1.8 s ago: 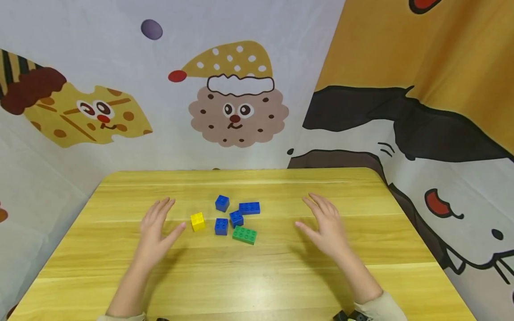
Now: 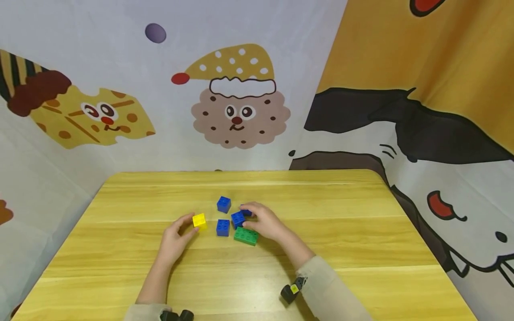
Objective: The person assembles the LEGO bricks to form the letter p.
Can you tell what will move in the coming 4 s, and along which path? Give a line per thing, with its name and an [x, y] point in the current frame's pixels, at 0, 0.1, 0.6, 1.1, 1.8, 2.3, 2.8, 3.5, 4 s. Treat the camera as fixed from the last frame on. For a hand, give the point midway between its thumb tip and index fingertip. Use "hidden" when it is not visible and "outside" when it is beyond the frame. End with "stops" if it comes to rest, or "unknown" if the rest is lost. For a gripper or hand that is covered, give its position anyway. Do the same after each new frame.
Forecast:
yellow square brick: [199, 222] [199, 222] [199, 222] [199, 217] [204, 211] [219, 216] [235, 226] [258, 237] [266, 241]
blue square brick: [238, 219] [238, 219] [237, 219] [241, 215] [251, 218] [259, 227] [268, 236] [275, 246] [278, 252]
left hand: [196, 222] [197, 222] [196, 223] [195, 218] [202, 215] [216, 219] [233, 229] [256, 241] [265, 244]
right hand: [241, 216] [241, 216] [240, 217] [243, 214] [255, 216] [263, 226] [272, 236] [280, 247] [281, 252]

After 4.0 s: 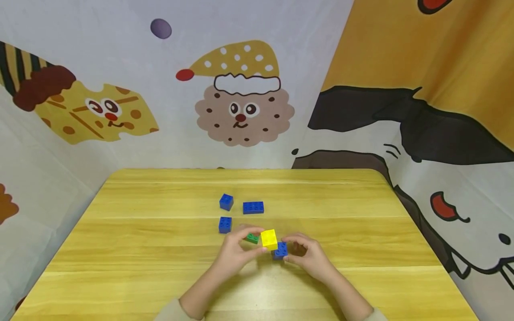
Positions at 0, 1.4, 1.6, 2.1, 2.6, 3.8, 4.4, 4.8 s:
yellow square brick: [269, 239] [279, 244] [279, 244] [282, 247] stops
blue square brick: [280, 251] [279, 258] stops
left hand: [268, 242] [278, 246] [279, 246] [282, 249] [281, 250] [282, 249] [268, 240] [259, 236]

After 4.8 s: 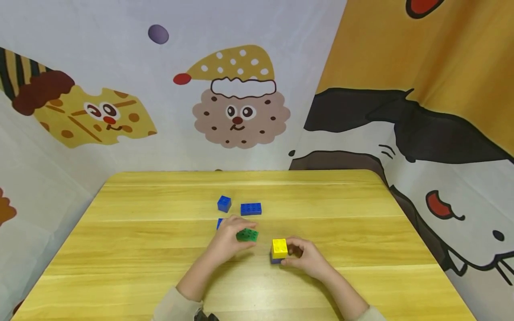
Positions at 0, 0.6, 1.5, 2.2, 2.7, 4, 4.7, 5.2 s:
green rectangular brick: [247, 235] [247, 235] [249, 236] [251, 232] [253, 229] [270, 237] [279, 239] [283, 243]
left hand: [257, 236] [257, 237] [255, 239] [259, 235] [261, 233] [275, 239] [284, 241] [289, 246]

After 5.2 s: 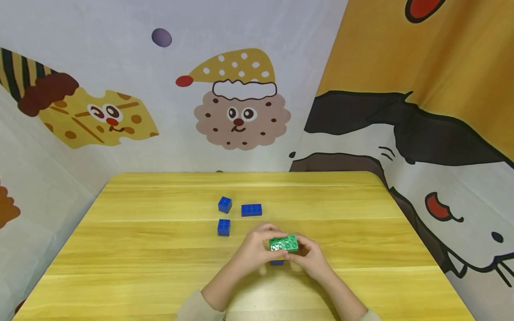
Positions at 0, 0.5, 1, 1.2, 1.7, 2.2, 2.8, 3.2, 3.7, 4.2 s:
left hand: [289, 247] [289, 245] [290, 245] [290, 245] [287, 245] [286, 248] [287, 248] [286, 249] [282, 245] [261, 242]

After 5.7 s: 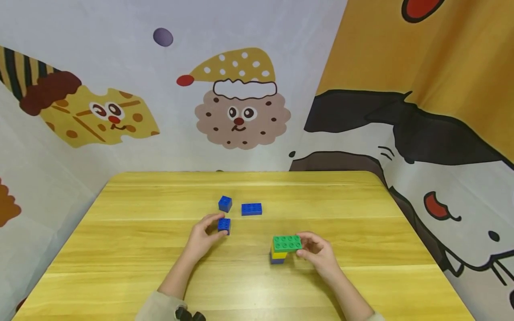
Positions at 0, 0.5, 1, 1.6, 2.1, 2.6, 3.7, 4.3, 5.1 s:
blue square brick: [224, 226] [224, 226] [226, 225] [235, 225] [246, 228] [258, 229] [277, 235] [281, 236] [281, 237]
left hand: [226, 224] [226, 225] [228, 224] [237, 225] [250, 228] [262, 228] [281, 235] [285, 237] [285, 238]

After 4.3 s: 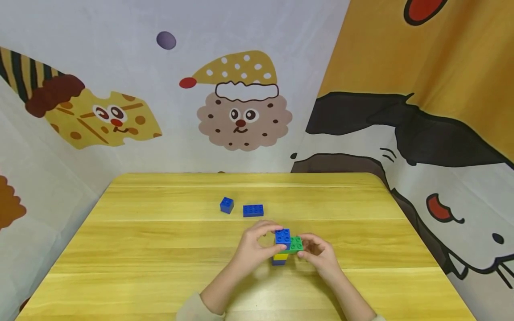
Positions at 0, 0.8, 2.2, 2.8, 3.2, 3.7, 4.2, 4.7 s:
left hand: [287, 239] [288, 240] [263, 217] [237, 205] [228, 203] stops

